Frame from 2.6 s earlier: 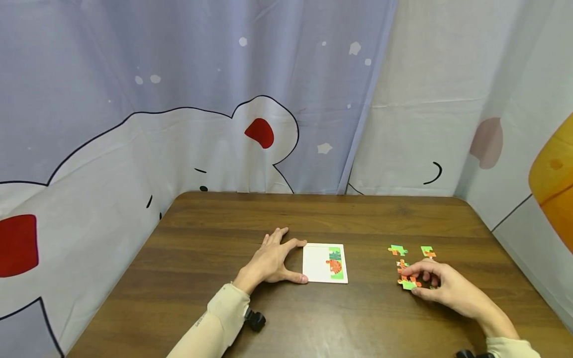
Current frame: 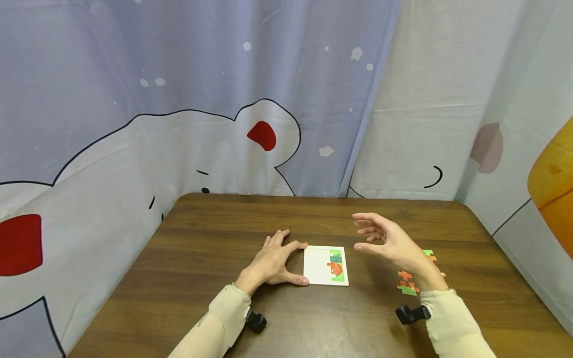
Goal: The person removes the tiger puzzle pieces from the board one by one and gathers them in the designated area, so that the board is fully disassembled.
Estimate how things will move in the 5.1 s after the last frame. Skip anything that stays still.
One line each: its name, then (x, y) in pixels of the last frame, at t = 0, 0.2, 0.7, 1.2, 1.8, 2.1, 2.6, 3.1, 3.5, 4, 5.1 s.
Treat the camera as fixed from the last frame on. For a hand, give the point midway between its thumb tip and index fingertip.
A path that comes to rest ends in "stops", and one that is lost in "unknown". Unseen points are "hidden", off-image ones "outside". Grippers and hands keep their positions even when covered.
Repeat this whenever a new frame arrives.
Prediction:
right hand: (350, 230) (345, 231) (336, 236) (332, 246) (329, 255) (328, 258) (328, 261) (328, 262) (328, 263) (329, 256) (332, 256)

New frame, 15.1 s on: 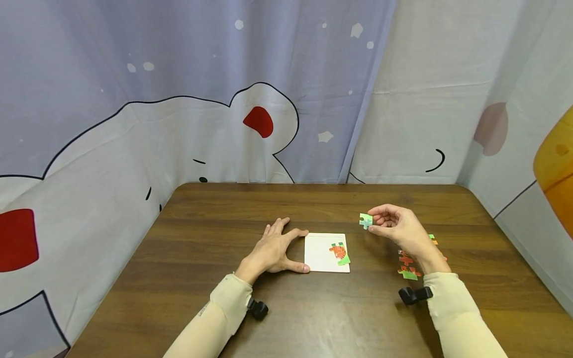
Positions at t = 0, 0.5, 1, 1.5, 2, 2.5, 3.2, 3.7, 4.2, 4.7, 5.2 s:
green and teal corner puzzle piece: (366, 220) (376, 222) (375, 229) (376, 232) (377, 235) stops
right hand: (364, 222) (374, 223) (372, 228) (373, 231) (373, 234) (374, 232) (377, 217) (375, 213) (359, 216) (341, 240) (336, 248)

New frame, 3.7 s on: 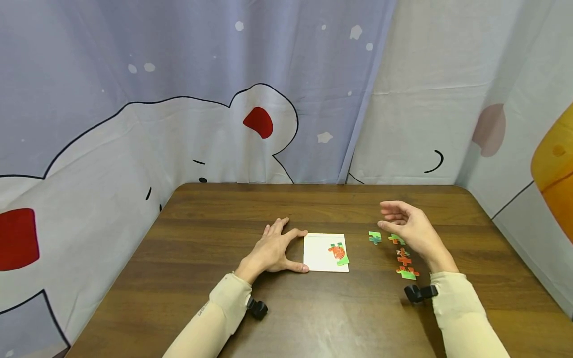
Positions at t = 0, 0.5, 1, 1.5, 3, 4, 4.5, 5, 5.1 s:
orange and teal edge puzzle piece: (337, 250) (337, 250) (337, 250) (334, 249) (333, 251) (337, 242) (357, 227) (369, 219) (370, 219)
right hand: (374, 213) (358, 217) (340, 240) (335, 248) (334, 250) (340, 240) (357, 228) (368, 221) (369, 220)

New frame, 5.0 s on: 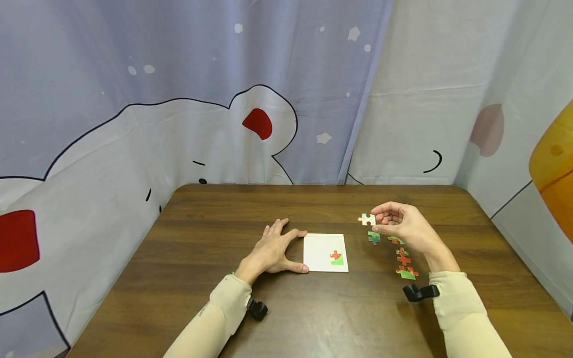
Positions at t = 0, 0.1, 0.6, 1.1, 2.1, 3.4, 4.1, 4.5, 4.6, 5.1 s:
orange and teal edge puzzle piece: (368, 219) (369, 219) (375, 218) (382, 224) (378, 247) (378, 253) (377, 254) (377, 254) (377, 254) hidden
right hand: (367, 221) (368, 220) (375, 219) (382, 227) (379, 246) (378, 247) (376, 239) (365, 231) (360, 230) (342, 239)

